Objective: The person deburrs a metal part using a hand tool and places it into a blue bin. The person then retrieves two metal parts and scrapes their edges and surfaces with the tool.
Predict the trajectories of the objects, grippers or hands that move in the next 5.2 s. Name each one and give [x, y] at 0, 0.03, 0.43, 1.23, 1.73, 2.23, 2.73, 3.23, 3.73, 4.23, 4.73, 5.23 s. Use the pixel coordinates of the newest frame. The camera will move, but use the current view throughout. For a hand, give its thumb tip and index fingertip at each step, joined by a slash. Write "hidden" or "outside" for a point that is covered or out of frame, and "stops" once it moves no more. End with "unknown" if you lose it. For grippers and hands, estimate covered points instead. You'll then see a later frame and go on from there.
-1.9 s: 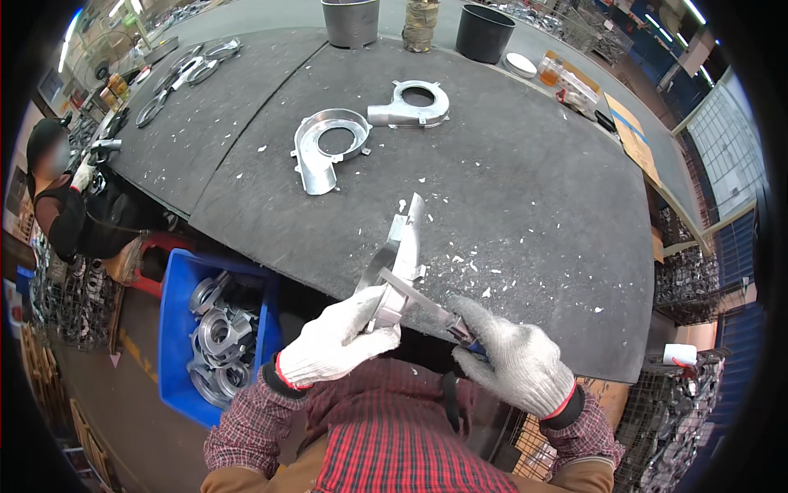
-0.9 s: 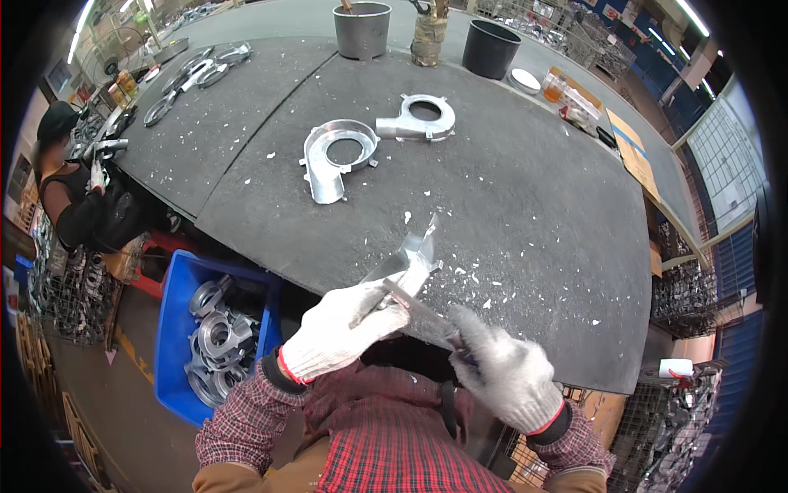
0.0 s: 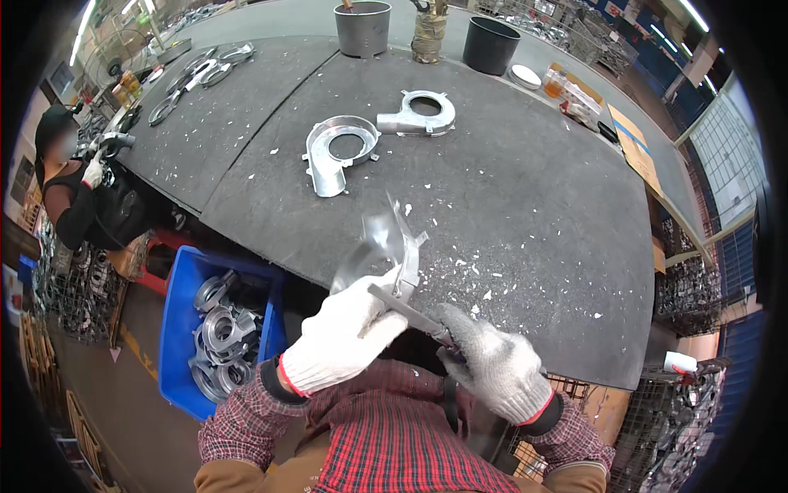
blue-handled pneumatic file: [440, 333] [440, 333] [444, 343] [457, 306] [492, 288] [471, 324] [461, 339] [451, 343] [447, 346] [462, 355] [445, 354] [450, 343]
silver spiral metal housing: [383, 256] [390, 260] [406, 281] [406, 266] [429, 282] [438, 273] [435, 277] [372, 249] [380, 297] [382, 295] [384, 287] [391, 285]
left hand: [399, 325]/[402, 274] [398, 329]/[401, 280] [402, 333]/[410, 300] [403, 318]/[408, 282] [412, 334]/[430, 275] [424, 321]/[436, 289] [412, 341]/[433, 291] [402, 340]/[397, 277] [397, 339]/[384, 286] [404, 337]/[400, 285] [407, 322]/[406, 289] [398, 338]/[411, 301]
right hand: [445, 365]/[444, 312] [446, 363]/[445, 311] [443, 377]/[439, 321] [455, 329]/[464, 278] [486, 320]/[499, 269] [482, 345]/[485, 295] [473, 366]/[464, 309] [452, 376]/[443, 318] [440, 378]/[442, 320] [456, 386]/[459, 329] [437, 385]/[448, 328] [447, 369]/[449, 318]

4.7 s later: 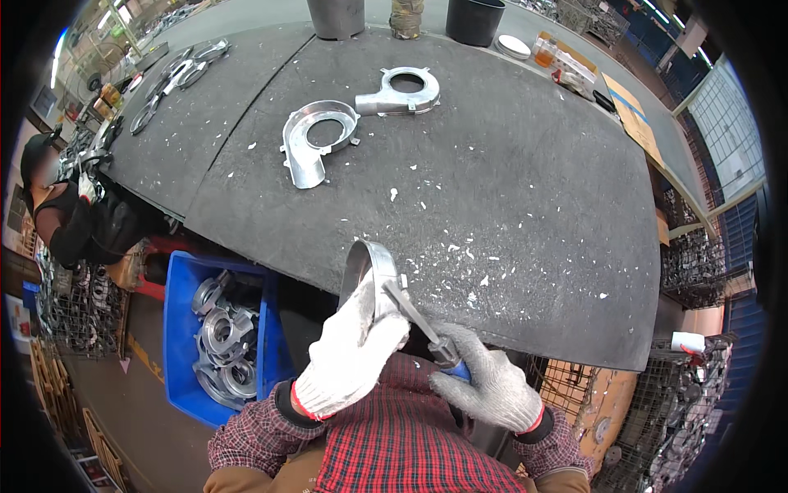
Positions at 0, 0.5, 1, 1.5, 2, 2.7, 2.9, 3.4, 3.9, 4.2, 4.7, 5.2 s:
blue-handled pneumatic file: [441, 349] [444, 339] [440, 330] [445, 352] [438, 328] [448, 340] [450, 333] [442, 344] [438, 347] [431, 338] [434, 335] [431, 320]
silver spiral metal housing: [371, 282] [378, 280] [379, 264] [370, 265] [374, 288] [379, 284] [384, 288] [390, 316] [356, 270] [366, 293] [369, 285] [373, 286]
left hand: [396, 320]/[396, 283] [389, 336]/[401, 295] [389, 321]/[396, 295] [390, 332]/[396, 293] [393, 342]/[398, 287] [391, 349]/[396, 287] [384, 340]/[395, 303] [382, 353]/[398, 327] [379, 339]/[380, 283] [380, 313]/[378, 260] [380, 297]/[384, 254] [381, 288]/[391, 259]
right hand: [433, 382]/[443, 322] [443, 365]/[442, 311] [447, 354]/[442, 307] [447, 380]/[437, 323] [441, 355]/[443, 304] [446, 377]/[439, 320] [450, 373]/[439, 314] [458, 366]/[442, 319] [443, 377]/[431, 323] [433, 370]/[426, 314] [428, 359]/[437, 299] [430, 350]/[437, 292]

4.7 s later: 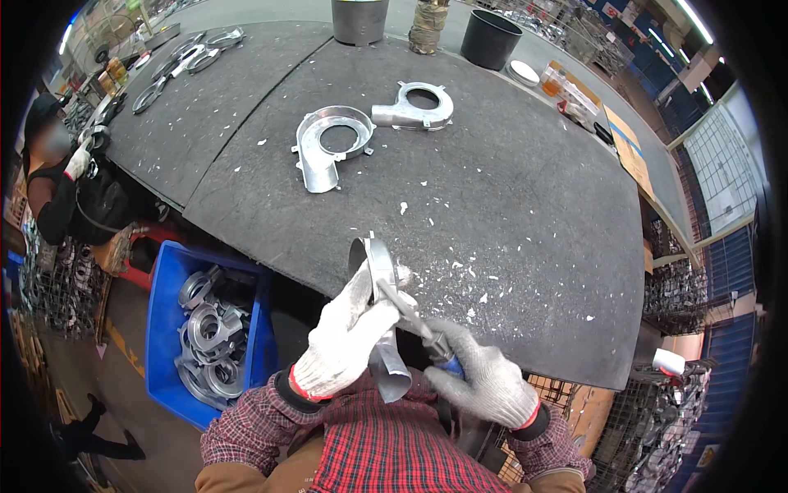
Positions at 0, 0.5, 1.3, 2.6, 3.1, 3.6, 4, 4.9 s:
blue-handled pneumatic file: [436, 346] [435, 333] [425, 338] [417, 385] [380, 377] [432, 324] [534, 338] [439, 381]
silver spiral metal housing: [378, 296] [382, 297] [385, 301] [357, 306] [294, 317] hidden hidden hidden
silver spiral metal housing: [332, 143] [332, 143] [332, 143] [332, 143] [332, 143] [332, 143] [333, 153] [389, 251]
left hand: [390, 308]/[393, 266] [392, 300]/[399, 272] [378, 362]/[404, 274] [361, 400]/[391, 308] [323, 396]/[331, 320] [266, 265]/[248, 227] [303, 145]/[291, 135] [345, 244]/[348, 227]
right hand: [430, 370]/[440, 312] [433, 361]/[442, 306] [443, 356]/[435, 317] [425, 416]/[406, 371] [397, 408]/[365, 369] [429, 357]/[424, 311] [517, 347]/[524, 326] [452, 402]/[438, 355]

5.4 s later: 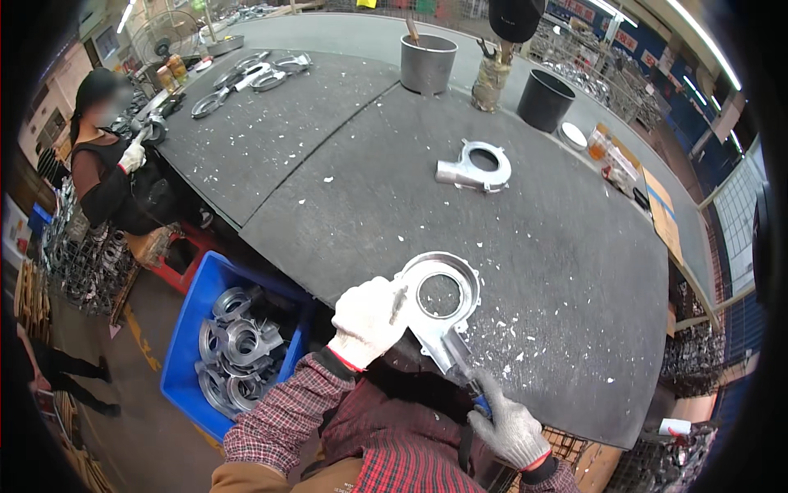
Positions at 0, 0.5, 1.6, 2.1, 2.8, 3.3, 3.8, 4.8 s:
blue-handled pneumatic file: [474, 389] [473, 367] hidden [514, 340] [505, 377] [480, 398] [475, 402] [447, 358]
silver spiral metal housing: [437, 302] [441, 299] [442, 285] [442, 292] [458, 307] [437, 310] stops
left hand: [405, 301]/[401, 288] [415, 290]/[407, 268] [414, 273]/[407, 253] [412, 284]/[407, 262] [423, 289]/[417, 278] [392, 288]/[404, 271] [389, 295]/[400, 272] [389, 294]/[394, 269]
right hand: [472, 421]/[482, 373] [483, 405]/[488, 360] [509, 366]/[522, 332] [511, 370]/[521, 340] [494, 394]/[508, 346] [478, 421]/[486, 373] [472, 428]/[487, 381] [457, 374]/[447, 331]

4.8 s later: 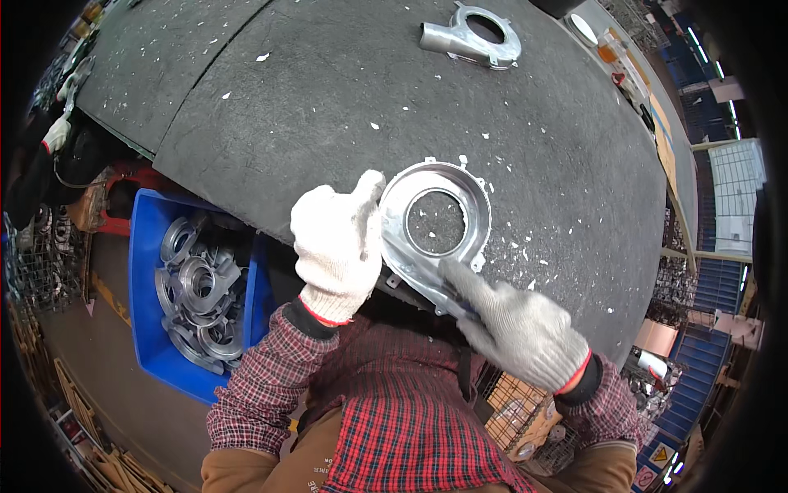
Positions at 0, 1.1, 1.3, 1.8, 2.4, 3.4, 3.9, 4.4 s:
blue-handled pneumatic file: [453, 297] [477, 242] [481, 250] [522, 239] [552, 342] [477, 267] [503, 315] [516, 277]
silver spiral metal housing: [433, 229] [464, 216] [467, 217] [464, 215] [526, 208] [497, 205] [508, 217] [520, 215]
left hand: [368, 208]/[374, 174] [441, 283]/[444, 270] [449, 283]/[450, 272] [447, 283]/[450, 274] [486, 208]/[482, 202] [439, 205]/[430, 191] [459, 218]/[454, 218] [497, 218]/[480, 214]
right hand: [467, 316]/[453, 260] [495, 284]/[489, 226] [499, 285]/[493, 226] [535, 278]/[530, 223] [546, 363]/[562, 305] [485, 321]/[487, 261] [540, 320]/[485, 293] [505, 301]/[519, 246]

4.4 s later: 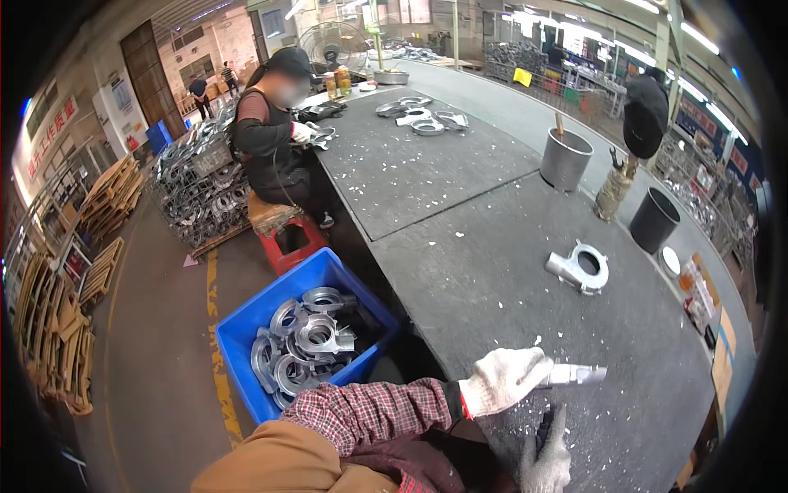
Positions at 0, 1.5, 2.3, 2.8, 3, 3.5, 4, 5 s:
blue-handled pneumatic file: [544, 425] [567, 405] [531, 470] [487, 478] [515, 467] [485, 478] [492, 474] [579, 413]
silver spiral metal housing: [560, 373] [562, 373] [468, 433] [465, 436] [466, 435] [462, 435] [484, 431] [487, 431]
left hand: [545, 369]/[538, 369] [578, 357]/[595, 345] [458, 447]/[471, 424] [469, 444]/[473, 424] [468, 440]/[470, 423] [460, 447]/[466, 422] [468, 454]/[489, 427] [488, 429]/[506, 415]
right hand: [529, 439]/[555, 405] [554, 441]/[577, 395] [511, 488]/[542, 457] outside/[505, 465] [501, 483]/[524, 454] outside/[481, 470] [484, 485]/[509, 453] [537, 459]/[573, 437]

